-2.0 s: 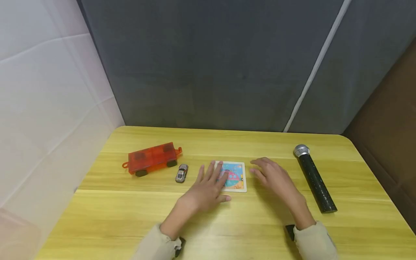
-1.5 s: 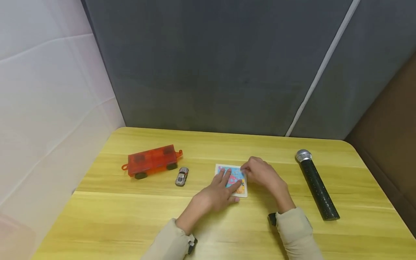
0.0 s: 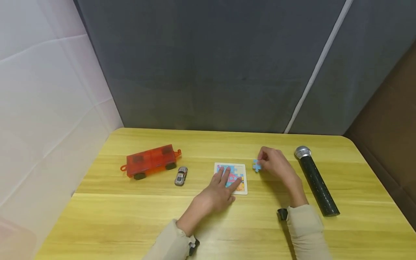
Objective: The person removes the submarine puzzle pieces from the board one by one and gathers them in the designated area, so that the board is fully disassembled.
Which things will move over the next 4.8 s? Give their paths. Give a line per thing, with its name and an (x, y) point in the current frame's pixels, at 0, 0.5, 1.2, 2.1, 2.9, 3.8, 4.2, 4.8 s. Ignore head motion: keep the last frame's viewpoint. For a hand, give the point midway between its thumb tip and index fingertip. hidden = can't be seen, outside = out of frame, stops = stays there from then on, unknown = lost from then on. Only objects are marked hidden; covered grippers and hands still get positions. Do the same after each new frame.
light blue corner puzzle piece: (257, 166) (277, 170) (274, 170) (277, 172) stops
blue edge puzzle piece: (231, 168) (231, 168) (231, 168) (231, 169) (242, 164) (263, 168) stops
right hand: (249, 162) (269, 166) (263, 165) (225, 169) (237, 162) (258, 166) unknown

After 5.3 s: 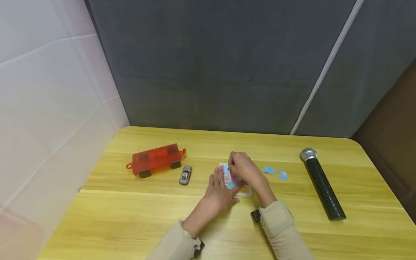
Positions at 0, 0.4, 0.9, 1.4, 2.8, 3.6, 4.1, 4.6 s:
blue and pink corner puzzle piece: (225, 170) (226, 170) (250, 166) (256, 169) hidden (255, 170) stops
pink and blue puzzle piece: (244, 178) (244, 178) (244, 178) (244, 178) (245, 179) (273, 189) (286, 187) hidden
right hand: (220, 166) (219, 165) (243, 161) (248, 166) (238, 177) (265, 182) (280, 183) unknown

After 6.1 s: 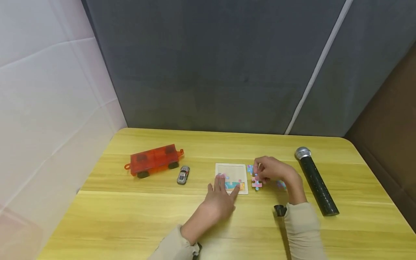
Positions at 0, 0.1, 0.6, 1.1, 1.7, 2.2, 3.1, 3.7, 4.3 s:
pink cross-shaped puzzle piece: (257, 184) (267, 186) (266, 181) stops
pink and blue puzzle piece: (222, 177) (222, 177) (222, 177) (222, 177) (222, 178) (222, 177) (254, 180) (253, 180) hidden
right hand: (245, 175) (254, 177) (257, 175) (248, 173) (218, 177) (216, 174) (245, 177) (244, 175) (231, 185)

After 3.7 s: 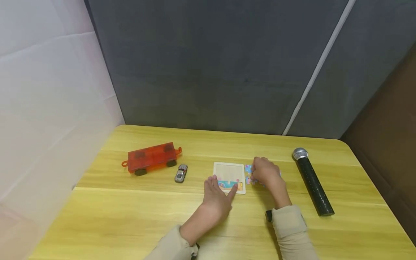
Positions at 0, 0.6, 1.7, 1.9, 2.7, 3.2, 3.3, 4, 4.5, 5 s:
orange corner puzzle piece: (240, 186) (238, 187) (259, 195) (281, 200) stops
teal edge puzzle piece: (230, 185) (230, 185) (230, 185) (230, 185) (230, 185) (228, 185) (228, 186) (234, 179) (266, 192) (266, 191)
left hand: (226, 195) (220, 197) (219, 200) stops
right hand: (241, 175) (228, 184) (248, 187) (269, 191) unknown

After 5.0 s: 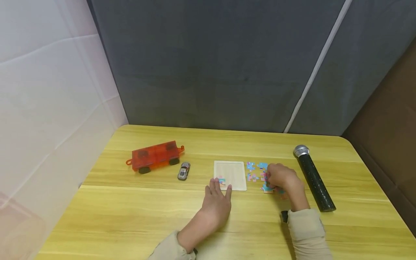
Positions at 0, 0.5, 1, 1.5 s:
right hand: (260, 180) (259, 184) (214, 178) (212, 177)

